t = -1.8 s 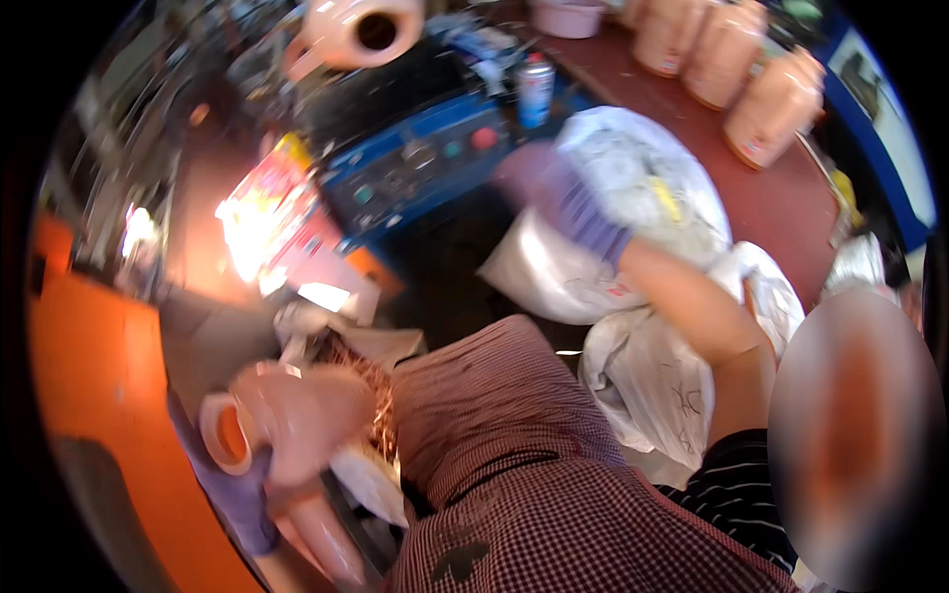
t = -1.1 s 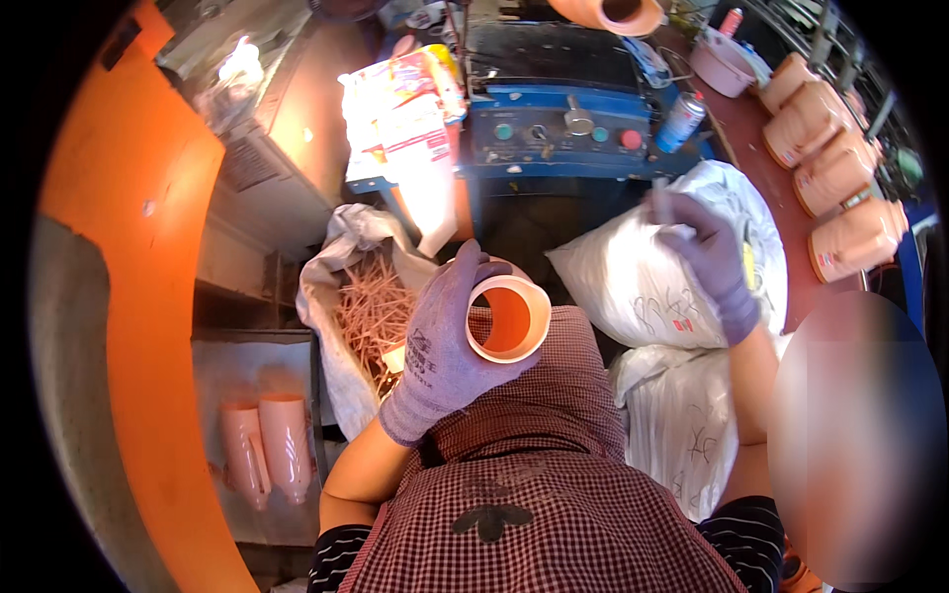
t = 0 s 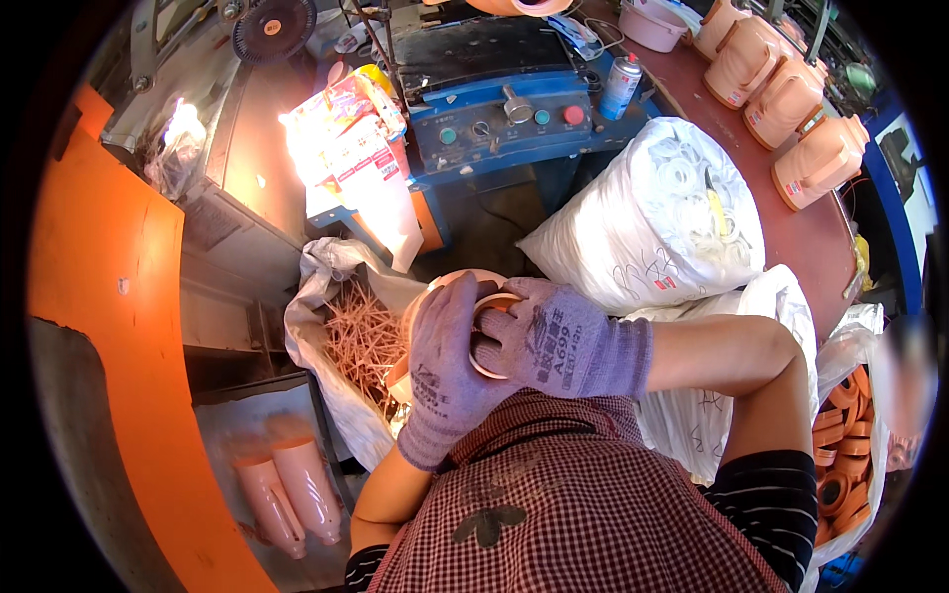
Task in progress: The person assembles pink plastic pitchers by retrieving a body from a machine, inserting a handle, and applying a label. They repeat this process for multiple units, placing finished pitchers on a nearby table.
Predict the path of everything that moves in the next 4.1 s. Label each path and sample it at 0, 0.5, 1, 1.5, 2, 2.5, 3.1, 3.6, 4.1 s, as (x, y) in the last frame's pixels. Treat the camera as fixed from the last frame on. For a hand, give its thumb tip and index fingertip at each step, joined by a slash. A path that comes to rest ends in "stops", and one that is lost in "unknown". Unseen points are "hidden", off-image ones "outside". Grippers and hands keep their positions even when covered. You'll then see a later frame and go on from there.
pink plastic pitcher body: (452, 319) (447, 321) (435, 308) (420, 326) (332, 241) outside outside outside outside
pink pitcher with flower print: (512, 4) (512, 4) (512, 4) outside (682, 180) (663, 333) (659, 353) (680, 321) (679, 339)
left hand: (530, 348)/(485, 287) (525, 354)/(479, 267) (463, 327)/(399, 255) (444, 350)/(367, 289) (315, 303)/(140, 254) (599, 74)/(585, 15) (520, 4)/outside outside outside
right hand: (501, 351)/(485, 346) (482, 268)/(469, 263) (483, 162)/(461, 128) (520, 18)/outside (730, 290)/(792, 213) (675, 301)/(693, 246) (680, 330)/(707, 266) (747, 303)/(741, 238) (756, 339)/(747, 268)

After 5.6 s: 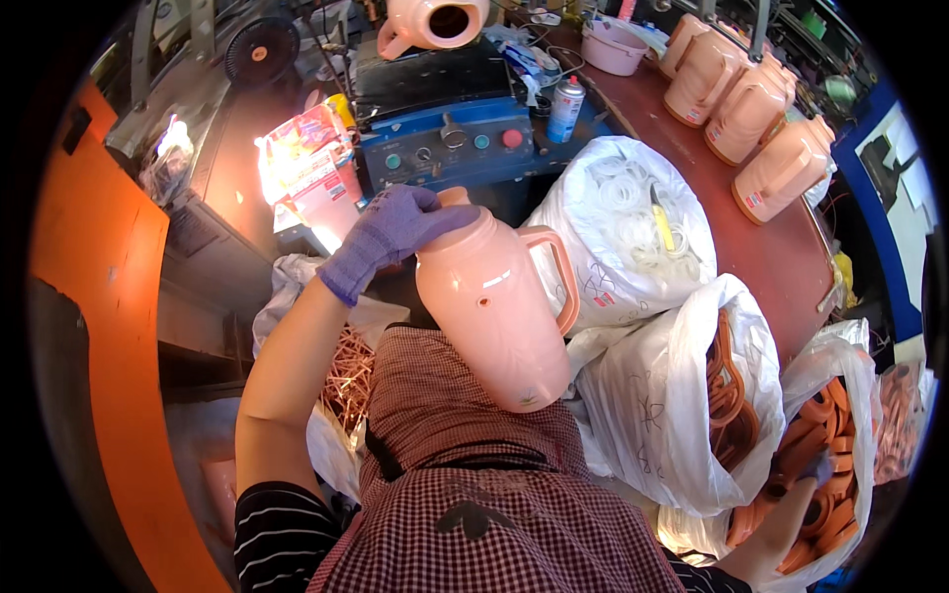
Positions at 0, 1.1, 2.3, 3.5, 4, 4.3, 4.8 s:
pink pitcher with flower print: (492, 304) (363, 273) (447, 318) (395, 336) (374, 289) (347, 322) (321, 312)
orange round pitcher base: hidden (411, 201) (544, 372) hidden hidden hidden hidden
orange U-shaped carry handle: hidden hidden hidden (438, 177) (427, 210) (454, 220) (442, 205)
left hand: (464, 220)/(437, 228) (357, 369)/(322, 334) (325, 255)/(318, 204) (372, 370)/(319, 282) (427, 374)/(389, 269) (410, 288)/(435, 284) (399, 269)/(413, 301)
right hand: (839, 441)/(840, 447) (505, 302)/(511, 229) (696, 390)/(690, 394) (466, 279)/(466, 267) (504, 292)/(499, 277) (540, 304)/(538, 295) (519, 291)/(511, 278)

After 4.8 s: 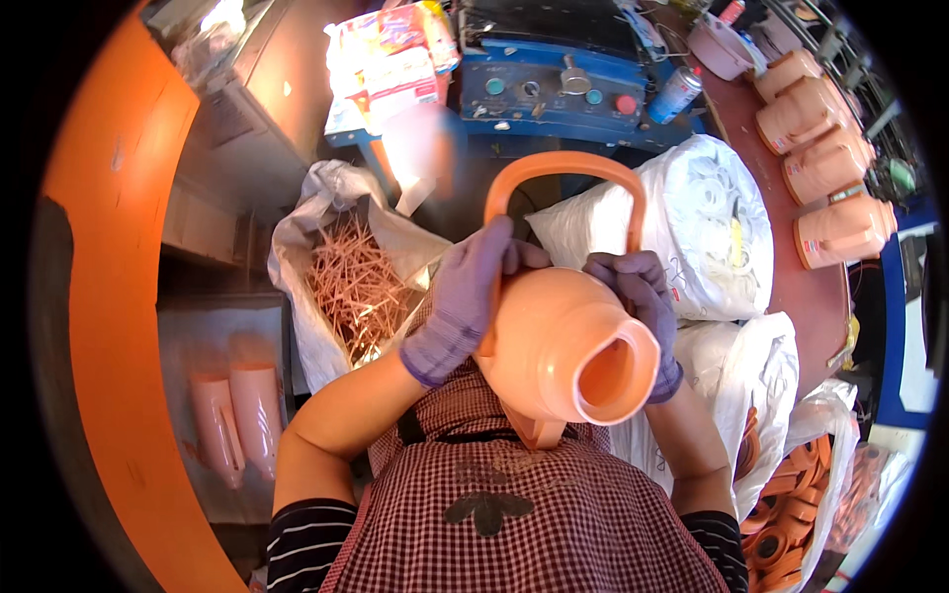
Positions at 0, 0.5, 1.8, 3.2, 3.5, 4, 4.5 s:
pink pitcher with flower print: (564, 348) (747, 237) (844, 246) (830, 202) stops
pink plastic pitcher body: (216, 427) (216, 427) hidden (223, 426) (217, 406) (280, 302) (261, 318)
orange round pitcher base: hidden hidden (790, 263) (798, 216) stops
orange U-shaped carry handle: (566, 163) (454, 37) hidden hidden hidden hidden hidden
left hand: (498, 222)/(505, 263) (442, 127)/(498, 134) (448, 300)/(453, 299) (232, 453)/(218, 450) (210, 435)/(192, 422) (288, 315)/(299, 298) (290, 325)/(297, 312)
right hand: (620, 281)/(618, 266) (650, 289)/(649, 268) (849, 273)/(849, 285) (637, 153)/(632, 136) (421, 98)/(412, 82) (416, 89)/(421, 82) (429, 100)/(430, 92)

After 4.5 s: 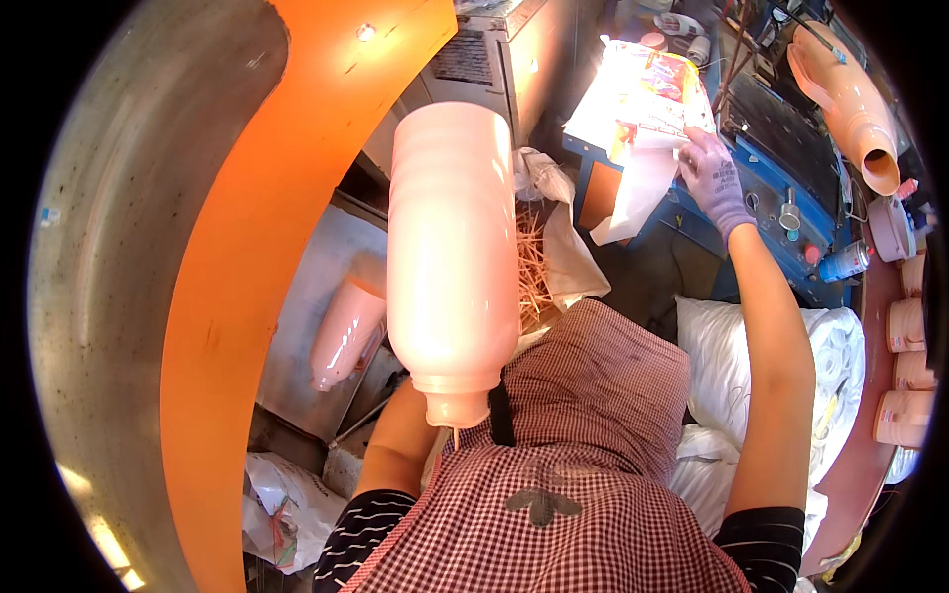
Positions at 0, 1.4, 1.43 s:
pink plastic pitcher body: (452, 259) (579, 342) (580, 342)
left hand: (456, 277)/(467, 268) (587, 385)/(600, 347) (587, 386)/(601, 347)
right hand: (682, 161)/(687, 155) (676, 354)/(675, 354) (676, 355)/(675, 355)

